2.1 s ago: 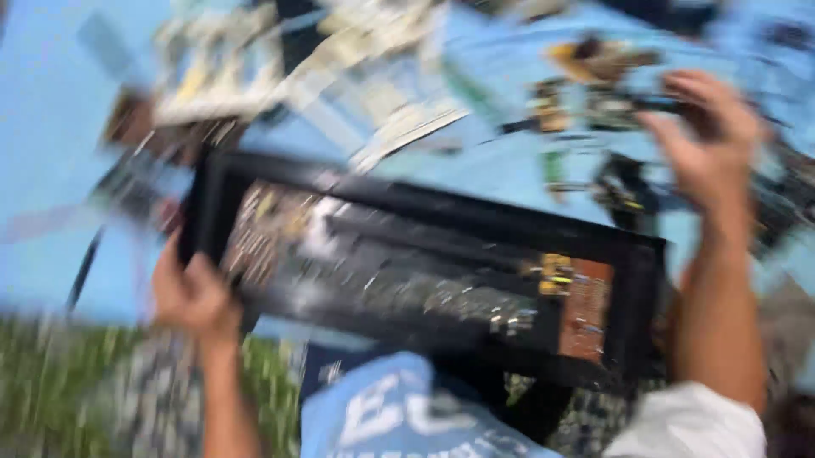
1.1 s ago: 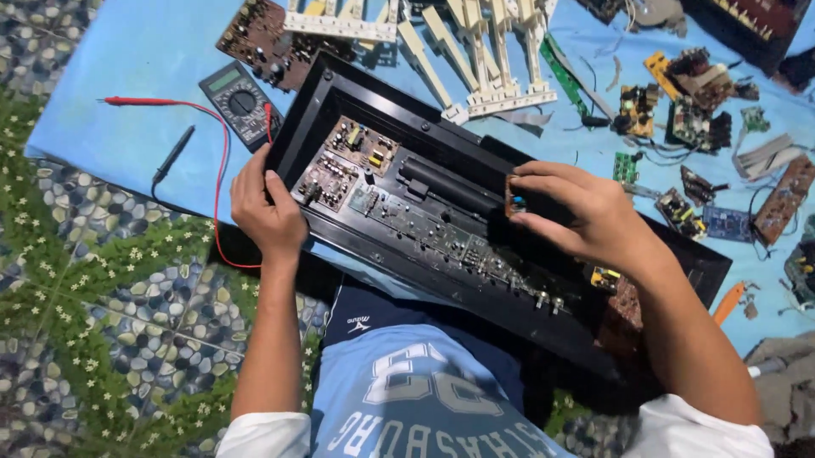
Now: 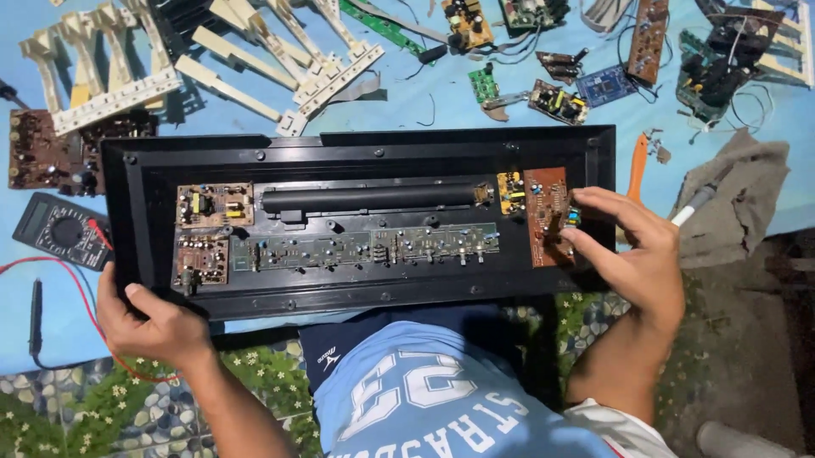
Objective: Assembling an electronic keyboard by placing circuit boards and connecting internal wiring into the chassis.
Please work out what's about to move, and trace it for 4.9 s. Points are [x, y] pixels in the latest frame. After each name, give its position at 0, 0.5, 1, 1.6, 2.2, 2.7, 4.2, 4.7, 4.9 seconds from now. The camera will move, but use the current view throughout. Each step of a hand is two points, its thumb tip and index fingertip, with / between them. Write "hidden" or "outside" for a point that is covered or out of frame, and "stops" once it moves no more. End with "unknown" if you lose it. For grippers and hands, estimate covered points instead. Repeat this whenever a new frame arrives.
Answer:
small brown circuit board with blue capacitor: [572, 218] [624, 193] [593, 215] [523, 242] [525, 242] [528, 242] stops
right hand: [570, 235]/[581, 198] [617, 210]/[635, 176] [583, 229]/[599, 193] [520, 262]/[519, 235] [526, 266]/[523, 224] [535, 264]/[541, 232] [699, 89]/[710, 76] [665, 89]/[672, 69] [667, 89]/[677, 69]

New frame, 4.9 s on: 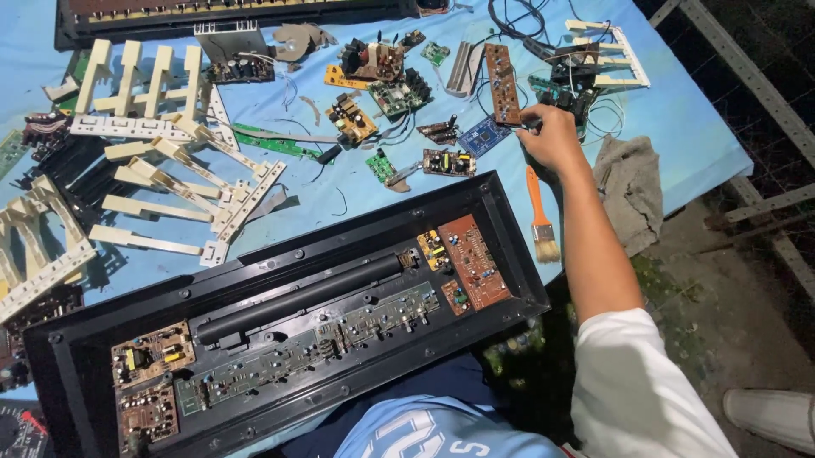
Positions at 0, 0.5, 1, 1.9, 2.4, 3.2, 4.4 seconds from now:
right hand: [522, 133]/[523, 117] [553, 90]/[555, 81] [493, 237]/[486, 219] [473, 288]/[468, 286] [593, 147]/[609, 134] [520, 77]/[533, 76] [517, 63]/[521, 62]

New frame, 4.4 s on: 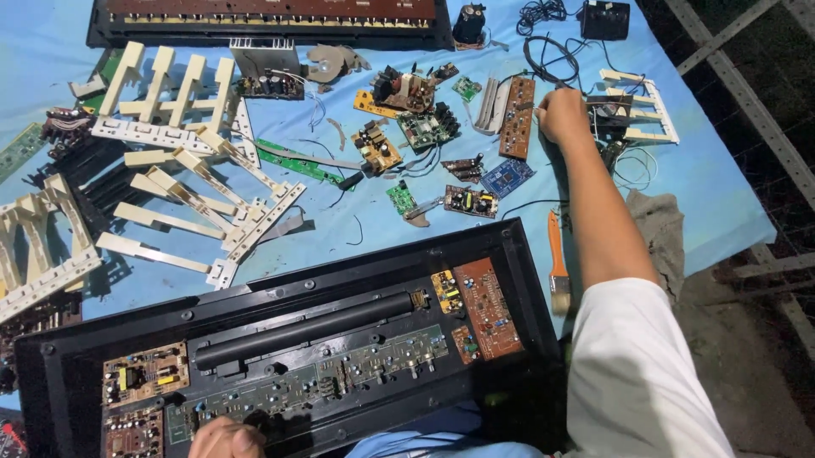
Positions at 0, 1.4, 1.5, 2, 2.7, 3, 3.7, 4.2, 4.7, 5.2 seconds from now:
short white wire: hidden hidden hidden hidden hidden [347, 199] [344, 244] [384, 377] [395, 390] [424, 422]
looped thin black wire: hidden hidden hidden [466, 131] [342, 227] stops
left hand: [246, 435]/[249, 441] [241, 452]/outside [237, 455]/outside outside outside outside [275, 407]/[242, 378] [361, 399]/[370, 401] [363, 413]/[368, 406] [408, 436]/[401, 431]
right hand: [542, 110]/[545, 110] [550, 136]/[556, 125] [560, 119]/[567, 113] [476, 118]/[474, 116] [352, 197]/[348, 193] [358, 193]/[354, 188] [360, 245]/[354, 235] [410, 368]/[395, 353] [448, 400]/[446, 370] [446, 422]/[445, 413]

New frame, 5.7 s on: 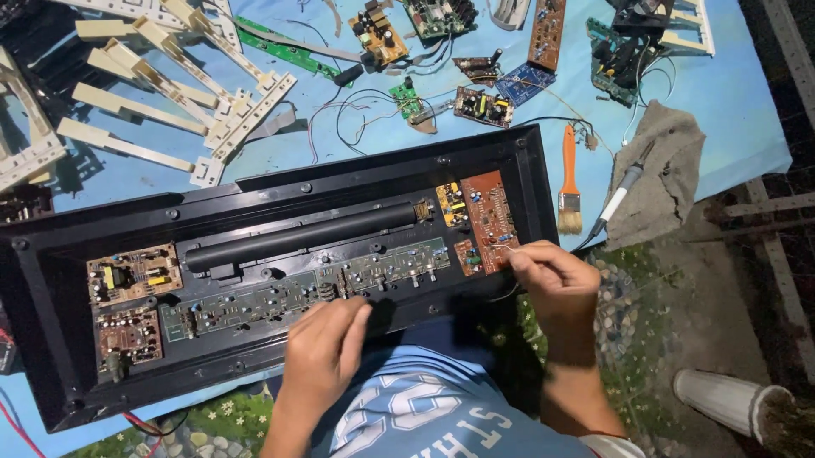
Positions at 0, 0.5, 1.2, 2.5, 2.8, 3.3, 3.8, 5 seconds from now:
short white wire: [512, 274] [448, 303] [435, 297] [446, 265] [463, 238] [448, 240] [444, 246] [426, 256]
left hand: [367, 310]/[367, 306] [436, 342]/[432, 337] [420, 336]/[412, 328] [358, 316]/[359, 309] [348, 319]/[352, 313] [350, 322]/[351, 320] [347, 322]/[349, 323] [414, 306]/[417, 293]
right hand: [513, 263]/[510, 257] [452, 303]/[457, 275] [445, 308]/[441, 292] [464, 272]/[465, 271] [487, 252]/[485, 244] [459, 240]/[455, 231] [444, 238]/[439, 231] [426, 288]/[423, 282]

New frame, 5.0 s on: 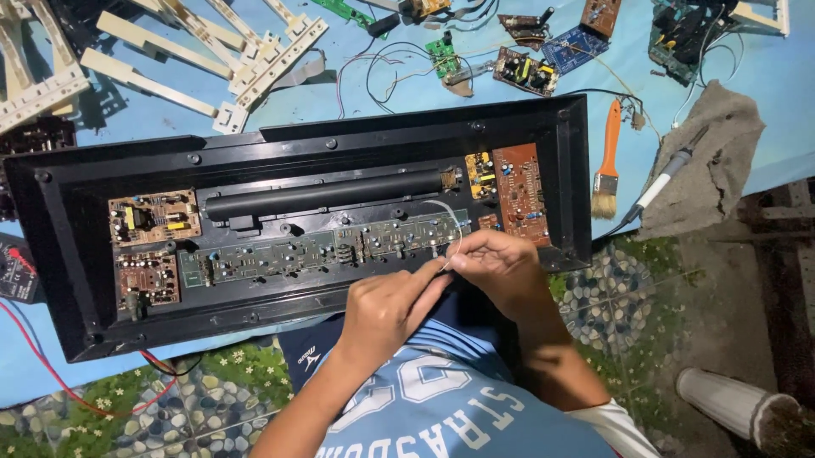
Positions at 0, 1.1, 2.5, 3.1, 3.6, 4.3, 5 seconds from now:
short white wire: [455, 226] [465, 259] [488, 235] [486, 239] [454, 264] [468, 276] [680, 154]
left hand: [438, 277]/[442, 264] [427, 272]/[435, 266] [407, 270]/[402, 249] [417, 274]/[412, 254] [421, 285]/[424, 274] [419, 289]/[422, 280] [320, 275]/[319, 264]
right hand: [450, 260]/[448, 253] [497, 243]/[490, 240] [513, 243]/[514, 238] [513, 250]/[514, 245] [478, 269]/[482, 265] [510, 279]/[513, 276] [701, 172]/[707, 165]

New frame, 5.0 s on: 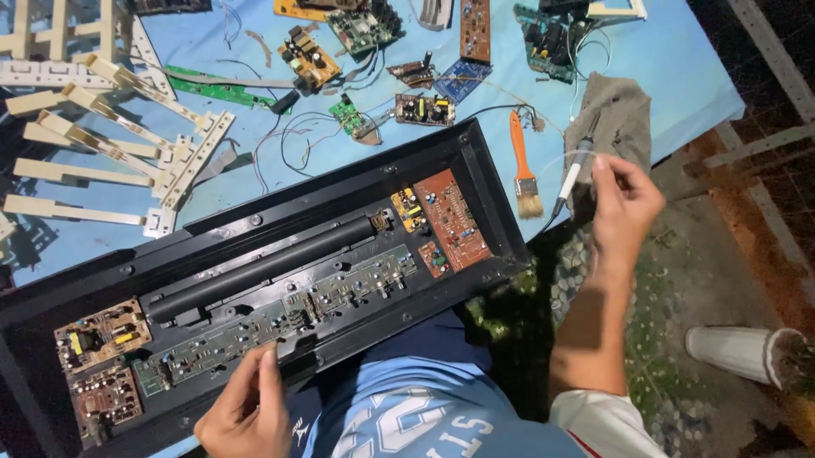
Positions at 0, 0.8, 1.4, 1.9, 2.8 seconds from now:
right hand: [596, 165]/[601, 156] [586, 73]/[590, 63] [570, 63]/[582, 55] [567, 59]/[575, 60] [555, 107]/[556, 108]

